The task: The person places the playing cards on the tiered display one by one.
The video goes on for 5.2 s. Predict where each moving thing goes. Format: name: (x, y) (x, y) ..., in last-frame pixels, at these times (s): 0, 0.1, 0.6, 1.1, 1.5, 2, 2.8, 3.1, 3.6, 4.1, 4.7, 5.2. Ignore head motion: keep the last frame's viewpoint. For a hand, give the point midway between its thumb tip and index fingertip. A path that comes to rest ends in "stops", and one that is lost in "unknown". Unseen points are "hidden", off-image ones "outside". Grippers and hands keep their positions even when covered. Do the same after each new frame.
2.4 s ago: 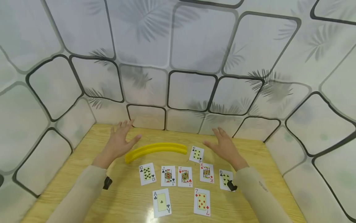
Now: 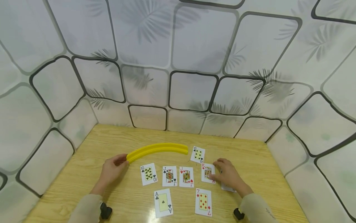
king of hearts playing card: (208, 173) (208, 173) (208, 172) (208, 171) (204, 162) (190, 154) (168, 149) (159, 148) (148, 147) (138, 147) (133, 149) (131, 148)
right hand: (211, 170) (211, 170) (211, 169) (212, 165) (209, 156) (194, 148) (171, 144) (164, 143) (151, 142) (142, 143) (136, 144) (135, 143)

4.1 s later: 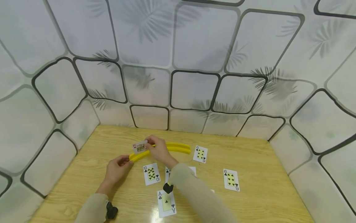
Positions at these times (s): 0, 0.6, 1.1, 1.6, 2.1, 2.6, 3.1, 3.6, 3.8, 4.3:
king of hearts playing card: (141, 147) (135, 149) (133, 149) (132, 149) (134, 148) stops
right hand: (145, 143) (139, 144) (137, 143) (135, 143) (137, 143) (139, 142) (138, 143) (139, 141) (142, 141) (148, 147)

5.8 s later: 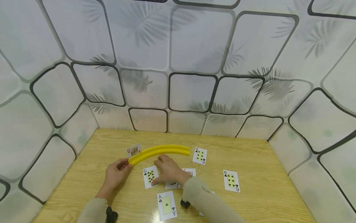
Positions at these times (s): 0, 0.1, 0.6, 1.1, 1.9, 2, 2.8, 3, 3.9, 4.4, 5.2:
ten of spades playing card: (151, 177) (151, 177) (151, 176) (151, 176) (150, 173) (150, 171) (149, 158) (149, 156) (149, 147) stops
right hand: (153, 172) (153, 172) (153, 172) (153, 172) (153, 164) (153, 162) (153, 152) (153, 150) (153, 141) stops

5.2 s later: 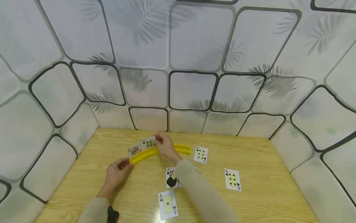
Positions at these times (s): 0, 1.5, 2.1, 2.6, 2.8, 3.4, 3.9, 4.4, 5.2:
right hand: (153, 139) (156, 138) (161, 142) (166, 151) (170, 156) (176, 169) (177, 174) (176, 175) (176, 172)

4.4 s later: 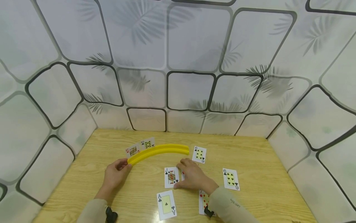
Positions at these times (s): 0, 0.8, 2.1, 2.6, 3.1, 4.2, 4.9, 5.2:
jack of spades playing card: (172, 177) (172, 176) (169, 152) (167, 145) (166, 141) (164, 139) stops
right hand: (175, 175) (174, 172) (173, 148) (170, 141) (169, 137) stops

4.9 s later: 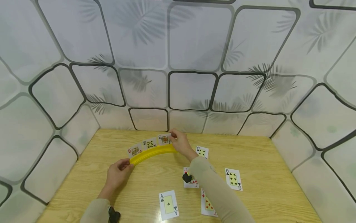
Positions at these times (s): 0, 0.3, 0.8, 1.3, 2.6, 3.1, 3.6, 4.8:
right hand: (168, 136) (168, 136) (169, 136) (169, 137) (181, 149) (187, 161) (191, 171) (192, 176)

